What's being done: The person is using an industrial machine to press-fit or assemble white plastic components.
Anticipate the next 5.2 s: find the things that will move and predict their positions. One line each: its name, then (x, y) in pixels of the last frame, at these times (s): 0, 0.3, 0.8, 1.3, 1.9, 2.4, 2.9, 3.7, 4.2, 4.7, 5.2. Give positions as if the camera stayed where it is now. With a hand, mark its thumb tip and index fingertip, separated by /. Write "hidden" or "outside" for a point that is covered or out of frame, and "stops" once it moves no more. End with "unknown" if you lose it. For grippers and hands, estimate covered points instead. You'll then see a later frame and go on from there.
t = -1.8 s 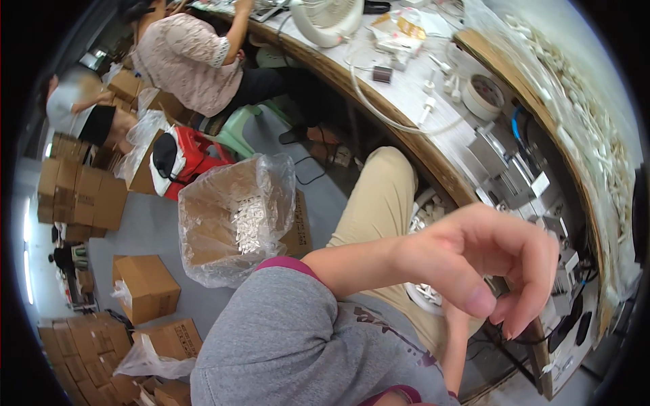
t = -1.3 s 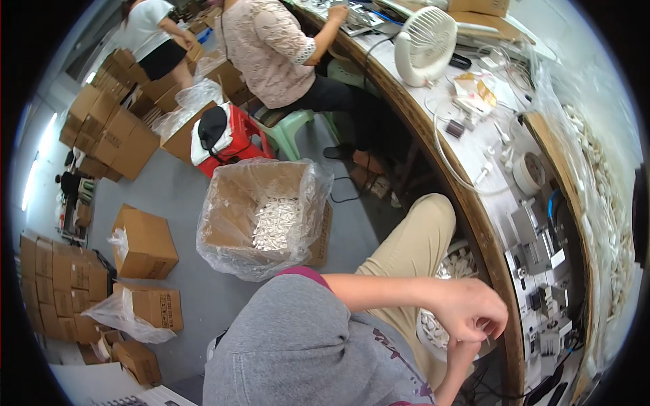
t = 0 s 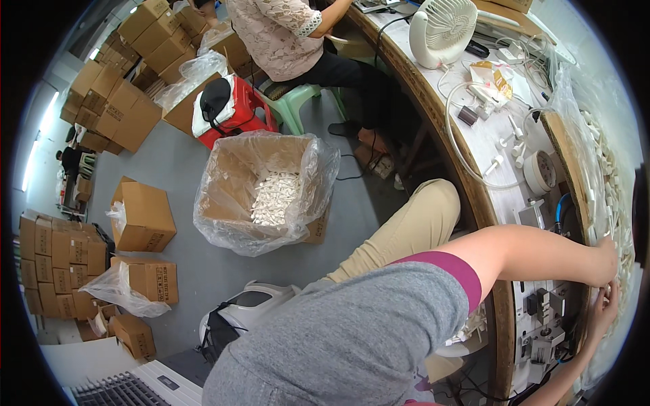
white plastic cap with stem: hidden hidden hidden (564, 329) (542, 303) (545, 298) hidden hidden hidden hidden hidden
white plastic cap with stem: hidden hidden hidden hidden hidden hidden (546, 337) (547, 301) hidden hidden hidden
white plastic cap with stem: hidden hidden hidden hidden hidden hidden (558, 324) (538, 348) (537, 317) (548, 301) (540, 312)
white plastic cap with stem: hidden hidden hidden hidden (610, 300) (614, 304) (577, 337) (562, 350) (560, 376) (539, 379) (520, 352)
white plastic cap with stem: hidden hidden hidden hidden hidden hidden (563, 347) (548, 362) (552, 368) (540, 369) (537, 353)
left hand: (595, 283)/(596, 277) (597, 281)/(598, 274) (610, 299)/(612, 285) (552, 334)/(563, 324) (513, 315)/(525, 312) (514, 312)/(526, 309) (531, 337)/(549, 332) (517, 321)/(531, 316) (528, 320)/(530, 314) (514, 313)/(527, 310) (507, 354)/(532, 351)

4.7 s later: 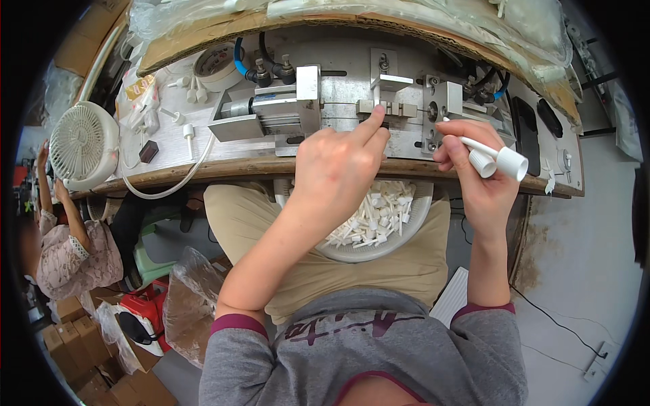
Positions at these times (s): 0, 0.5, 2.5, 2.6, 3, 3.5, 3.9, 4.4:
white plastic cap with stem: (377, 99) (378, 127) hidden hidden hidden hidden hidden hidden
white plastic cap with stem: (501, 158) (423, 189) hidden hidden hidden hidden hidden hidden
white plastic cap with stem: (478, 160) (445, 157) (378, 85) (379, 96) (375, 117) (376, 97) (377, 109) hidden
left hand: (374, 156)/(378, 137) (410, 217)/(428, 174) (356, 139)/(380, 104) (356, 150)/(380, 116) (367, 157)/(378, 134) (366, 156)/(369, 139) (416, 115)/(404, 57) outside
right hand: (448, 140)/(442, 126) (439, 147)/(432, 116) outside outside outside outside outside outside

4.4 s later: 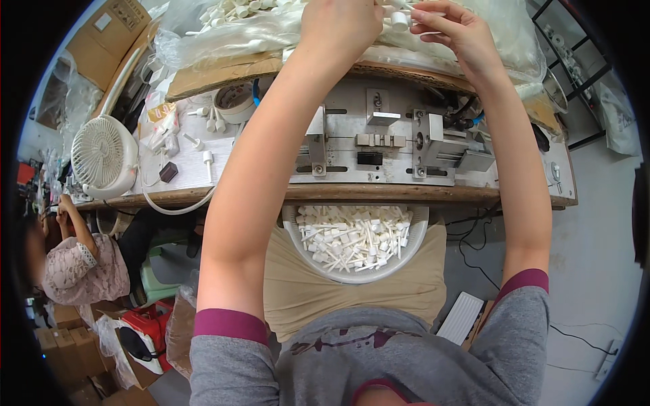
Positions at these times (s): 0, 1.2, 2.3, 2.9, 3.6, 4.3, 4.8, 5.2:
white plastic cap with stem: (401, 20) (383, 165) hidden hidden hidden hidden hidden hidden
white plastic cap with stem: hidden (362, 78) (355, 138) hidden hidden hidden hidden hidden
left hand: (381, 3)/outside (383, 76)/(365, 48) (360, 174)/(359, 151) (379, 171)/(374, 164) (373, 158)/(369, 154) (381, 146)/(381, 143) (414, 142)/(414, 140) (417, 138)/(417, 132)
right hand: (417, 13)/(416, 13) (382, 189)/(384, 170) (378, 174)/(377, 150) (422, 34)/(406, 10) (412, 30)/(403, 13) (436, 11)/(434, 1) outside outside

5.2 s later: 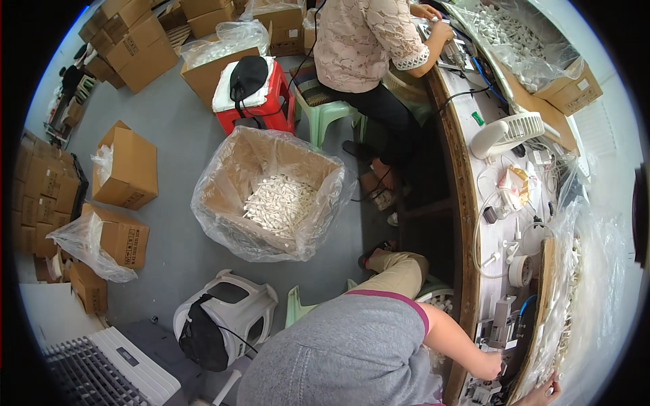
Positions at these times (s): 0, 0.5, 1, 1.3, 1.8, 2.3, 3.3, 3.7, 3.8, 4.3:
white plastic cap with stem: hidden hidden (520, 400) (510, 403) (508, 394) (495, 374) (494, 362) (476, 366) (476, 366) hidden
white plastic cap with stem: hidden hidden outside outside outside (487, 391) (487, 380) (489, 357) stops
left hand: (480, 373)/(482, 371) (476, 368)/(476, 366) (471, 363)/(473, 360) (468, 364)/(470, 362) (467, 362)/(471, 361) (477, 375)/(490, 371) (468, 367)/(479, 365) (553, 354)/(557, 352) (547, 349)/(549, 348) (542, 372)/(547, 365)
right hand: (557, 374)/(553, 382) (541, 394)/(545, 393) (517, 399)/(524, 396) (509, 398)/(511, 400) (501, 393)/(512, 391) (486, 381)/(500, 383) (475, 381)/(486, 383) (465, 366)/(475, 365) (470, 365)/(479, 364) (469, 366)/(474, 366)

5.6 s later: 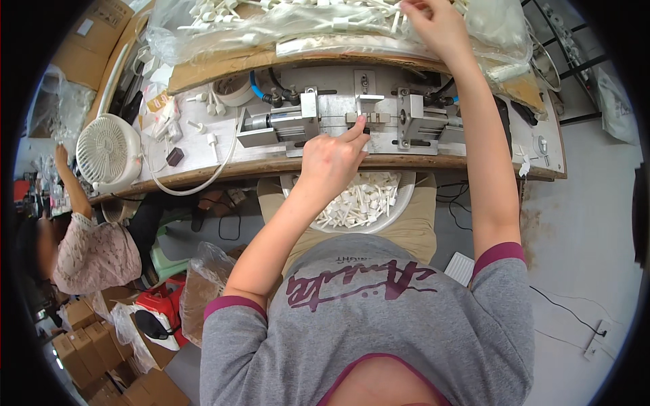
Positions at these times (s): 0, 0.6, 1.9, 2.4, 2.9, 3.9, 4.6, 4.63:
white plastic cap with stem: hidden (359, 13) (361, 112) (353, 150) hidden hidden hidden hidden
white plastic cap with stem: hidden (384, 22) (411, 39) (359, 120) (358, 135) hidden hidden hidden
white plastic cap with stem: hidden hidden hidden hidden (359, 37) (362, 134) hidden hidden
white plastic cap with stem: hidden hidden hidden hidden hidden (394, 33) (345, 163) (345, 163)
left hand: (361, 154)/(363, 140) (351, 21)/(349, 18) (360, 154)/(361, 138) (371, 23)/(351, 14) (371, 46)/(359, 28) (361, 157)/(363, 141) (349, 183)/(347, 167) (348, 184)/(347, 168)
right hand: (397, 8)/(407, 9) (399, 26)/(384, 11) (403, 50)/(403, 38) (370, 159)/(368, 147) (361, 140)/(363, 119) (392, 28)/(402, 22) (350, 115)/(361, 116) (351, 115)/(361, 116)

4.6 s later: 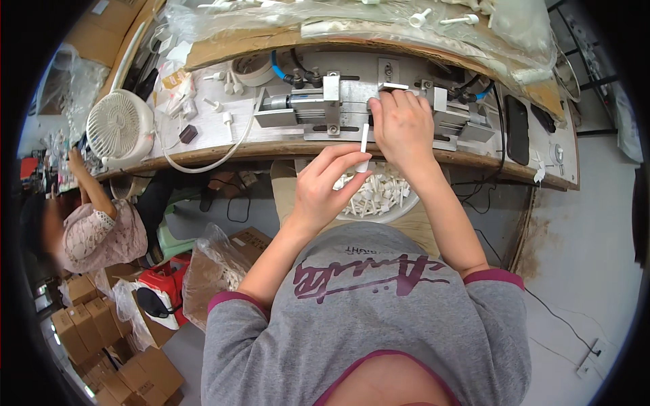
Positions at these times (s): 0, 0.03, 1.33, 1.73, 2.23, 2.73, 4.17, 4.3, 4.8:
white plastic cap with stem: (364, 151) (363, 151) (359, 161) (368, 161) (362, 158) (359, 159) (311, 177) (311, 176) (349, 206)
left hand: (366, 172)/(366, 155) (364, 173)/(365, 156) (360, 184)/(361, 170) (365, 185)/(367, 168) (365, 180)/(365, 163) (363, 181)/(360, 163) (315, 193)/(312, 178) (316, 194)/(313, 178) (343, 226)/(347, 206)
right hand: (371, 104)/(382, 106) (371, 103)/(382, 105) (394, 106)/(385, 96) (400, 108)/(387, 91) (393, 101)/(396, 99) (384, 101)/(386, 97) (356, 186)/(357, 181) (356, 184)/(358, 180) (368, 161)/(360, 162)

